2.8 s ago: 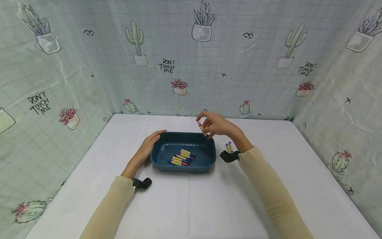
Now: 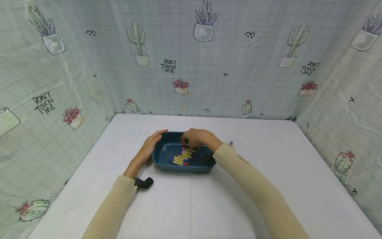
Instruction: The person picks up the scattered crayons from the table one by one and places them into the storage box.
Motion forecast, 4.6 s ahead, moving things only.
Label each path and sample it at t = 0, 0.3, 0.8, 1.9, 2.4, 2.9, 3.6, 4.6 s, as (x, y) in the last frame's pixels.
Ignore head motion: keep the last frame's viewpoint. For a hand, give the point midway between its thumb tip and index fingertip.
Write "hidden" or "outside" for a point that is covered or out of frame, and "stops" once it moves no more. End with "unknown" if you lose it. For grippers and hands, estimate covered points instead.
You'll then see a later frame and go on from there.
right hand: (186, 148) (189, 144) (211, 134) (231, 146) stops

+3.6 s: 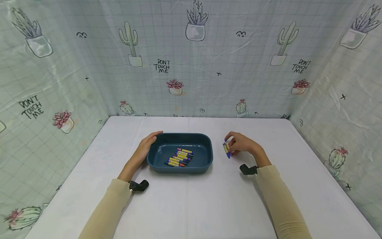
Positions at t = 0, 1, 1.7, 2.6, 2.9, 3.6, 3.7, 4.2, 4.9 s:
purple crayon with yellow wrapper: (228, 147) (228, 146) (227, 144) (222, 140) (216, 135) (191, 142) (190, 143) (186, 148) (187, 149)
right hand: (226, 146) (225, 144) (224, 142) (219, 138) (212, 133) (186, 140) (185, 142) (180, 146) (182, 146)

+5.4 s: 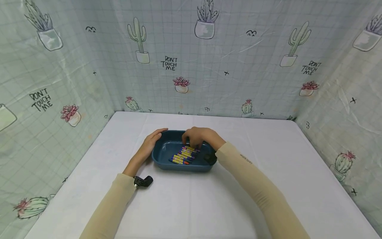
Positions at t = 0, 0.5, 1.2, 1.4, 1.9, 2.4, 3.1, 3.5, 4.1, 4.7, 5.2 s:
right hand: (186, 146) (198, 138) (230, 141) (230, 142) (230, 145) (228, 147) (227, 149) (228, 148) (229, 147) (229, 145) (228, 142)

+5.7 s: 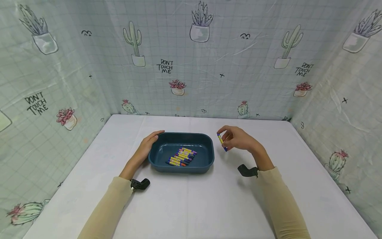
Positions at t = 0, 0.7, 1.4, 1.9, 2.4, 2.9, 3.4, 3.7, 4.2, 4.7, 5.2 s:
blue crayon with yellow wrapper: (222, 142) (201, 140) (175, 144) (167, 151) stops
right hand: (219, 140) (197, 139) (169, 144) (162, 150) (162, 149) (162, 150) (163, 150) (165, 146) (187, 134) (207, 129) (222, 129)

